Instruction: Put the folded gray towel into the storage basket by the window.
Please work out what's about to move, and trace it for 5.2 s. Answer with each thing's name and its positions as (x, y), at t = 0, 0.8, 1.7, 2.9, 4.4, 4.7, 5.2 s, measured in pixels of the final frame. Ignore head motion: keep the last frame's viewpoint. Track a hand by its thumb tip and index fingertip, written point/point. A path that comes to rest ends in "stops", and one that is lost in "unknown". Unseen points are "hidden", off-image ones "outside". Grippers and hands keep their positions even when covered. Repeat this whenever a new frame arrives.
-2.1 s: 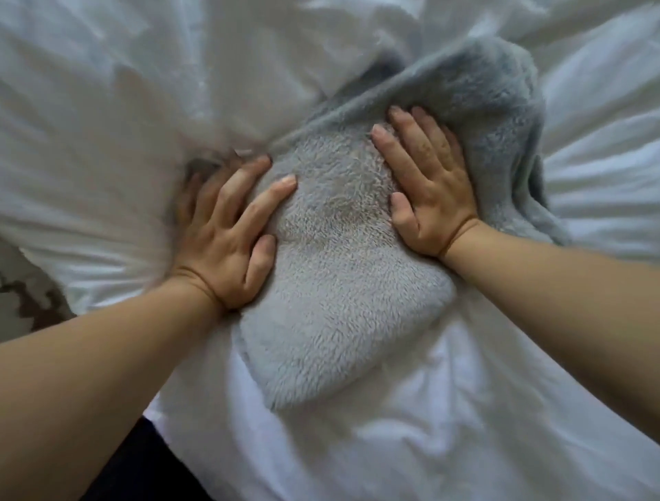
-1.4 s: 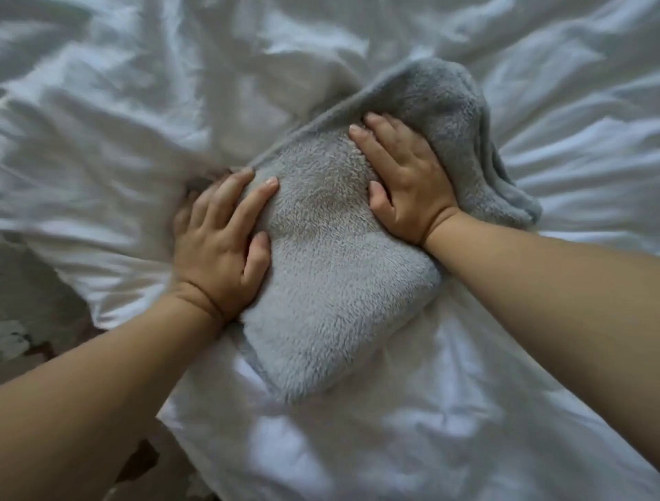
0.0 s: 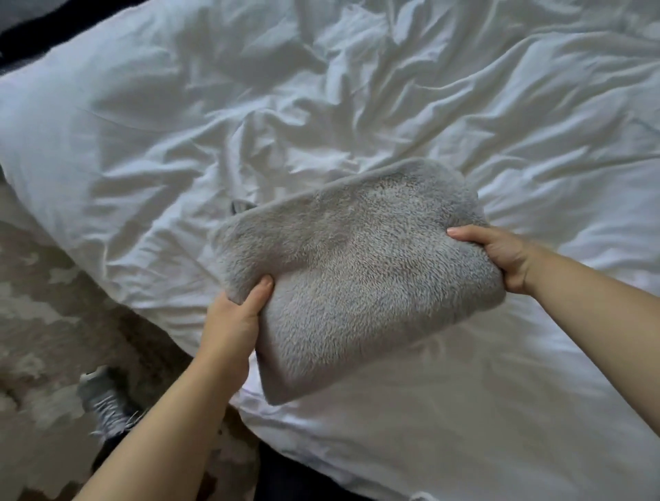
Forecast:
light gray towel: (359, 271) hidden hidden hidden hidden hidden outside

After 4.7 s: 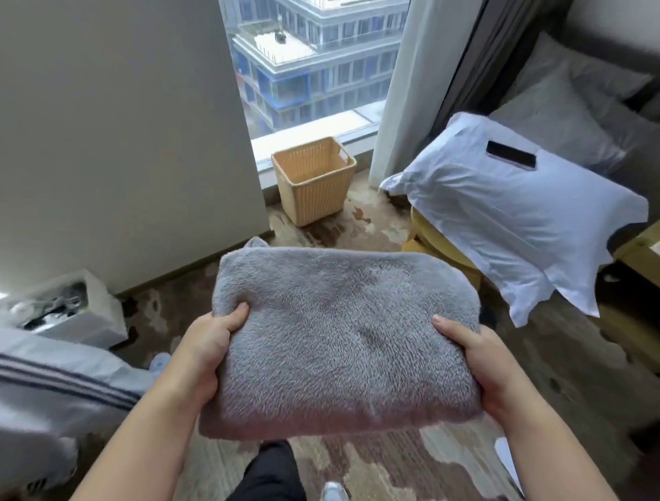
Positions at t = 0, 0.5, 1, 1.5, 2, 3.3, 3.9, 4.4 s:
light gray towel: (345, 341) (338, 184) (335, 129) (320, 118) (322, 154) (312, 196) (315, 209) (314, 211)
left hand: (253, 303)/(260, 310) (282, 144)/(287, 151) (290, 102)/(292, 107) (281, 104)/(285, 110) (288, 148)/(291, 150) (304, 189)/(298, 188) (303, 196)/(297, 197) (302, 199)/(297, 199)
right hand: (432, 322)/(422, 318) (387, 162)/(390, 169) (369, 104)/(370, 110) (345, 88)/(345, 94) (339, 134)/(339, 137) (320, 187)/(319, 180) (318, 194)/(318, 191) (318, 196)/(318, 192)

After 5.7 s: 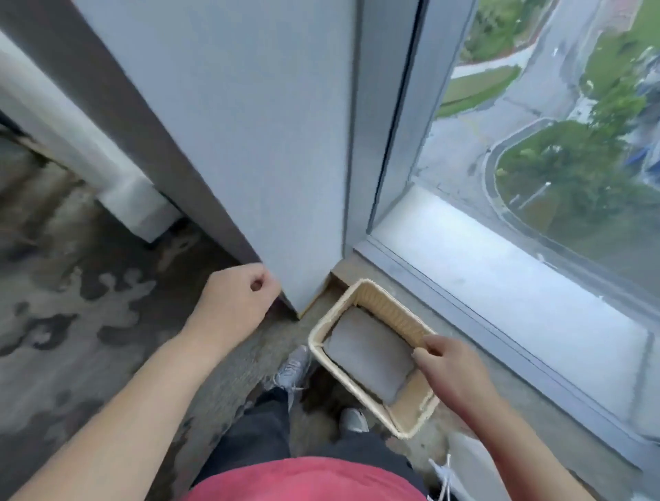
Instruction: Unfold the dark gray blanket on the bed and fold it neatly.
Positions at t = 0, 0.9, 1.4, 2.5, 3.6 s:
left hand: (272, 278)/(265, 300) outside outside outside unknown
right hand: (420, 353)/(435, 365) outside outside outside unknown

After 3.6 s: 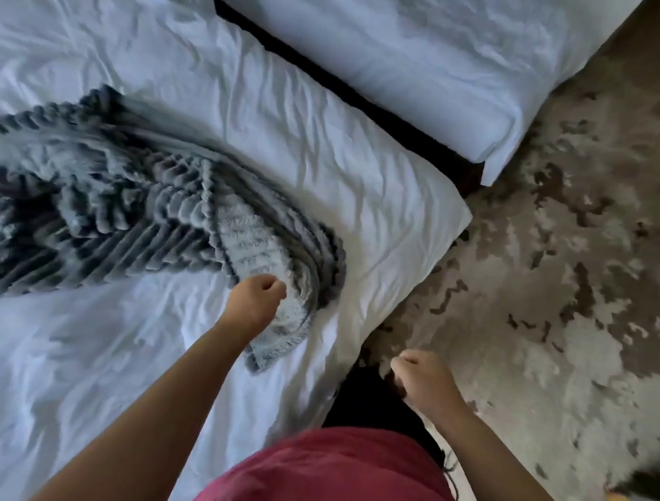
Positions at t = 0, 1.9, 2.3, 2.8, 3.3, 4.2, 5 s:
dark gray ribbed blanket: (170, 212) (129, 198) (53, 199) (4, 201) (40, 209) (37, 214) outside
left hand: (275, 284)/(281, 300) (151, 320)/(145, 319) (194, 183)/(190, 173) (20, 154)/(78, 166) (125, 232)/(169, 233) outside outside
right hand: (396, 369)/(411, 377) (327, 183)/(325, 195) (212, 259)/(191, 263) (213, 130)/(213, 117) (143, 294)/(114, 283) (232, 86)/(230, 81) (109, 206)/(75, 244)

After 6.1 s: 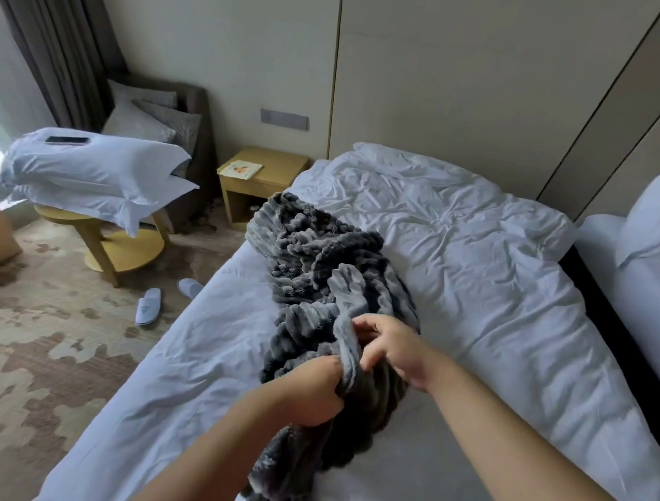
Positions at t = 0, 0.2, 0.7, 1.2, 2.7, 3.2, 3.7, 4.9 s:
dark gray ribbed blanket: (332, 315) (334, 325) (345, 322) (341, 324) (348, 365) (332, 436) (336, 336) (374, 244)
left hand: (334, 395)/(353, 384) (339, 447)/(344, 439) (361, 339)/(366, 361) (395, 442)/(388, 430) (313, 360)/(309, 353) (298, 452)/(288, 455) (335, 341)/(334, 342) (329, 300)/(323, 302)
right hand: (352, 351)/(342, 330) (335, 348)/(333, 347) (361, 441)/(321, 433) (406, 378)/(412, 377) (378, 359)/(384, 357) (368, 490)/(372, 481) (383, 354)/(387, 357) (472, 357)/(469, 361)

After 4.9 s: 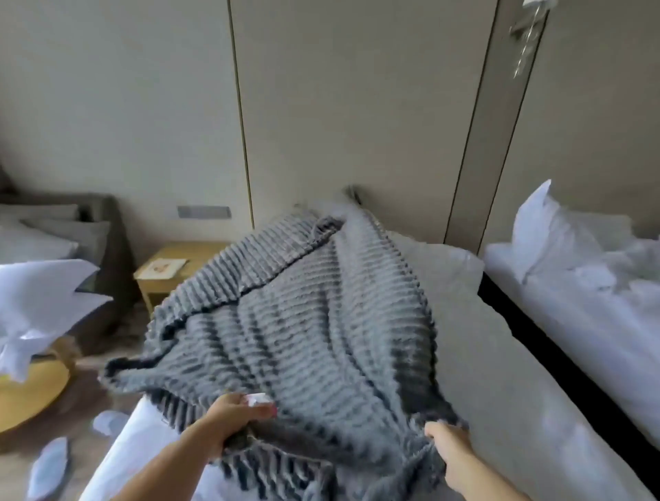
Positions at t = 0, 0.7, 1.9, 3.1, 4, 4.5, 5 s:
dark gray ribbed blanket: (309, 336) (272, 397) (289, 393) (253, 412) (231, 426) (247, 447) (249, 452)
left hand: (274, 415)/(268, 419) outside (284, 473)/(269, 437) (268, 458)/(294, 457) outside outside outside
right hand: (431, 429)/(430, 433) outside (387, 466)/(378, 465) outside/(256, 489) (373, 408)/(350, 422) (441, 470)/(431, 457) outside

